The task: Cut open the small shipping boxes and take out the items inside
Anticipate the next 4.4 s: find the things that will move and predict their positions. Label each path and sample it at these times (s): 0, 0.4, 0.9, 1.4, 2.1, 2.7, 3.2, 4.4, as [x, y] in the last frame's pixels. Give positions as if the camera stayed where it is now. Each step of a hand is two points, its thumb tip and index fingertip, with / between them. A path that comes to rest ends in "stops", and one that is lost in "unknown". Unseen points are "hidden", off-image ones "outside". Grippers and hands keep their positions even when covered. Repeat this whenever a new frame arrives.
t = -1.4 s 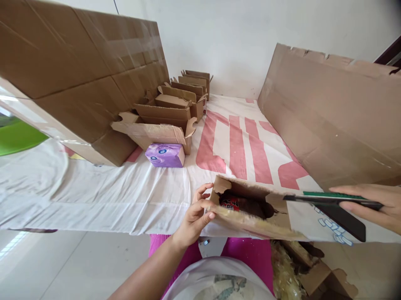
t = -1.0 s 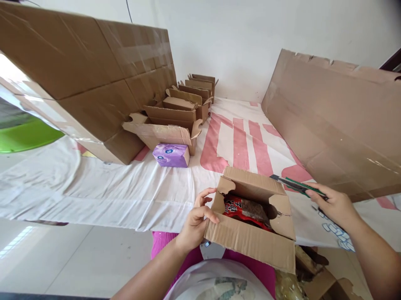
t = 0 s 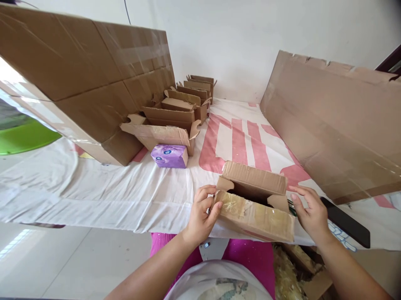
small taped cardboard box: [254, 206] [249, 204] [251, 206] [254, 209] [253, 215] stops
left hand: [219, 201]/[216, 213] [218, 203]/[216, 214] [218, 204]/[216, 214] [216, 206]/[215, 217] [214, 215]/[219, 219] [213, 220]/[219, 222] [213, 223]/[217, 227] [216, 220]/[221, 222]
right hand: [292, 196]/[288, 189] [256, 216]/[247, 203] [245, 207]/[242, 200] [267, 182]/[262, 179] [263, 202]/[245, 199] [252, 212]/[245, 198] [253, 200]/[243, 198] [236, 186]/[236, 192]

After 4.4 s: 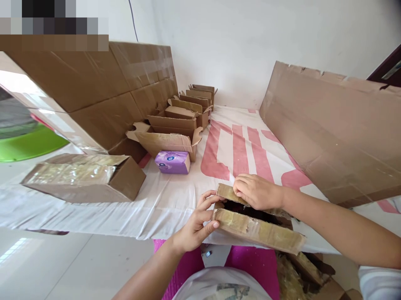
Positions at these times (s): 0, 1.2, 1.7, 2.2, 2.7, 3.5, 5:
small taped cardboard box: [256, 219] [253, 216] [250, 211] [252, 212] [255, 234] [251, 226] [248, 208]
red food packet: hidden hidden [236, 216] [236, 216] [236, 216] [242, 220] [305, 177]
left hand: [219, 225]/[223, 227] [235, 237]/[239, 205] [231, 233]/[235, 204] [231, 231]/[236, 204] [224, 241]/[240, 234] [226, 245]/[229, 222] [221, 247]/[211, 193]
right hand: [237, 191]/[238, 197] [222, 188]/[222, 191] [253, 164]/[249, 164] [309, 239]/[309, 245] [298, 237]/[302, 235] [255, 227]/[247, 211] [298, 187]/[294, 184]

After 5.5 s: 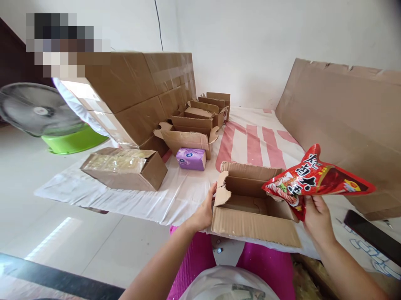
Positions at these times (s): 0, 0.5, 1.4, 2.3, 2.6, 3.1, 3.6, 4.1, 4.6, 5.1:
small taped cardboard box: [254, 204] [182, 170] stops
red food packet: [296, 193] [270, 206] [248, 195] [250, 160] [252, 165] [228, 207] [189, 196] [189, 195] [195, 188] [200, 182]
empty cardboard box with notched flaps: [187, 136] [187, 136] [187, 136] [187, 136] [187, 136] [187, 136] [187, 136] [187, 136] [189, 130] [200, 124]
left hand: [228, 219]/[216, 180] [172, 192]/[163, 187] [239, 190]/[229, 172] [246, 163]/[233, 155] [251, 166]/[240, 158] [224, 211]/[217, 205] [185, 191]/[182, 189] [183, 189]/[181, 188] unknown

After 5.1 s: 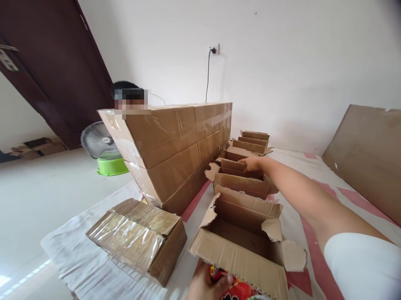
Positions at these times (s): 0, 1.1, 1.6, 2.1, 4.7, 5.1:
small taped cardboard box: [241, 242] [238, 209] [228, 200] hidden [233, 207] [233, 207]
red food packet: [238, 290] [235, 251] [222, 233] [222, 235] [222, 230] [222, 230]
small taped cardboard box: [138, 238] [138, 238] [138, 238] [138, 238] outside hidden
empty cardboard box with notched flaps: [241, 178] [240, 165] stops
left hand: [231, 274]/[226, 266] [223, 235]/[219, 227] [210, 220]/[204, 212] [219, 234]/[223, 226] outside outside
right hand: [246, 174]/[236, 163] [264, 273]/[260, 229] [245, 233]/[244, 216] unknown

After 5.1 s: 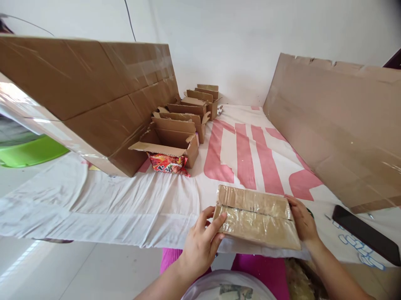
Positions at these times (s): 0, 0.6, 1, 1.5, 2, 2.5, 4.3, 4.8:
green and black utility knife: [310, 213] [294, 185] [238, 206] [256, 208] [256, 208] [297, 212] hidden [296, 229]
small taped cardboard box: [257, 218] [255, 219] [250, 222] [249, 220] [251, 219] [253, 217] [238, 222] [233, 212]
left hand: [220, 230]/[225, 215] [221, 232]/[225, 215] [221, 234]/[225, 215] [221, 233]/[225, 215] [221, 233]/[224, 215] [220, 233]/[223, 216] [214, 234]/[221, 223] [218, 238]/[202, 206]
right hand: [288, 212]/[283, 198] [292, 190]/[291, 174] [254, 202]/[237, 195] [272, 205]/[251, 202] [265, 208]/[247, 204] [310, 214]/[285, 209] unknown

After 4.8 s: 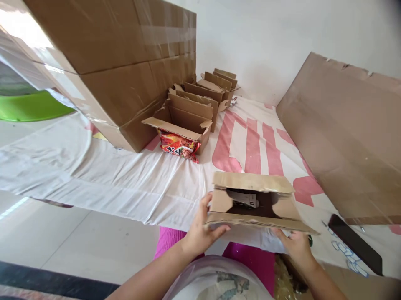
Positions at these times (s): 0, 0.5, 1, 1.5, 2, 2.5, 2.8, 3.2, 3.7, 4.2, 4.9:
small taped cardboard box: [254, 205] [254, 201] [259, 183] [257, 183] [259, 184] [259, 184] [259, 184] [259, 184] [259, 184] [259, 184] [252, 211]
small white and blue label: hidden hidden hidden hidden hidden [238, 223] [236, 220] [245, 225] [328, 230] hidden hidden
left hand: [227, 227]/[214, 194] [217, 215]/[212, 192] [210, 192]/[220, 178] [215, 194]/[220, 181] [214, 192]/[216, 184] [240, 220]/[232, 212] [240, 221]/[233, 216] [246, 223]/[240, 221] [242, 220]/[237, 219] [237, 222]/[233, 221] [192, 214]/[214, 212]

